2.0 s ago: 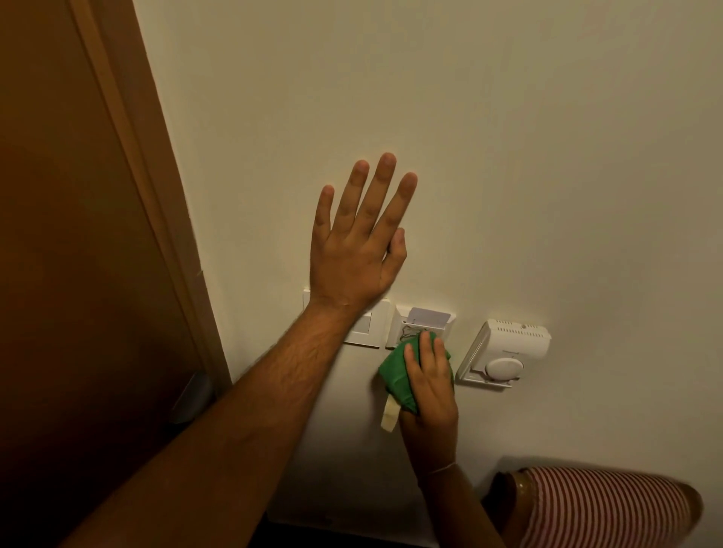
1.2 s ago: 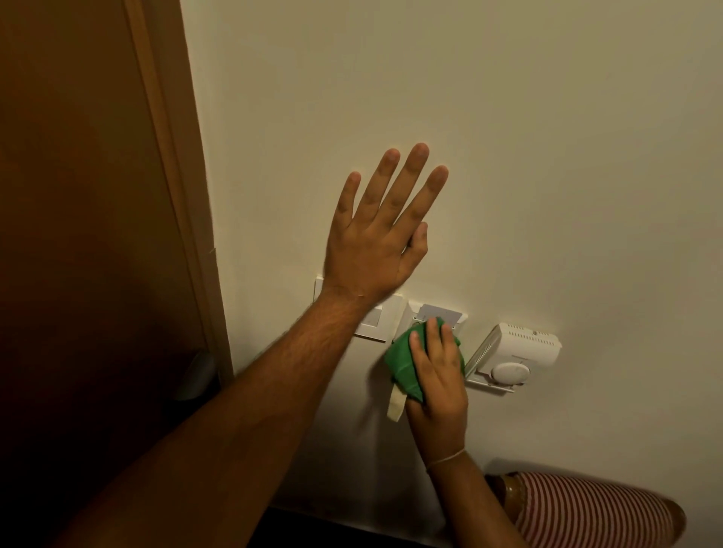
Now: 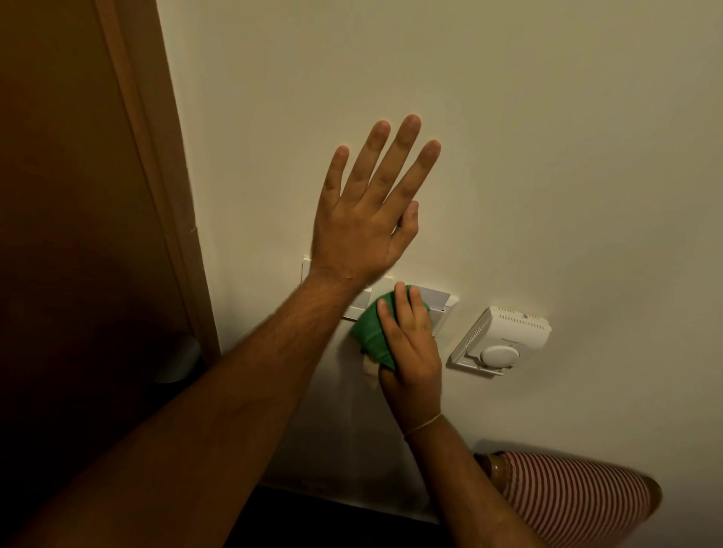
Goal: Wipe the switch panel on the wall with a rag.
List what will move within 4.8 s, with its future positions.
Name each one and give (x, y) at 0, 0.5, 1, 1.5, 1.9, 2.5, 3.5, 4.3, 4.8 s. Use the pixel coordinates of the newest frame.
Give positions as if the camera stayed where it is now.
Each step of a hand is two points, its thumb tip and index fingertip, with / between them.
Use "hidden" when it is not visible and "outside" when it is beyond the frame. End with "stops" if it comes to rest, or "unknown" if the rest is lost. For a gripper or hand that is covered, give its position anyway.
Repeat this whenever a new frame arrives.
green rag with tag: (378, 329) (415, 346) (385, 334) (402, 356) (365, 342) (419, 340) (400, 339) (596, 267) (541, 516)
left hand: (404, 196)/(418, 136) (404, 197)/(417, 136) (404, 197)/(415, 136) (403, 195)/(416, 136) (401, 196)/(413, 136) (402, 196)/(414, 137) (403, 195)/(420, 131) (475, 233)/(482, 139) (485, 502)/(486, 448)
right hand: (384, 328)/(386, 299) (412, 353)/(426, 321) (384, 336)/(399, 307) (409, 368)/(417, 333) (365, 342)/(368, 311) (410, 344)/(429, 319) (399, 349)/(411, 302) (591, 289)/(648, 223) (543, 538)/(557, 488)

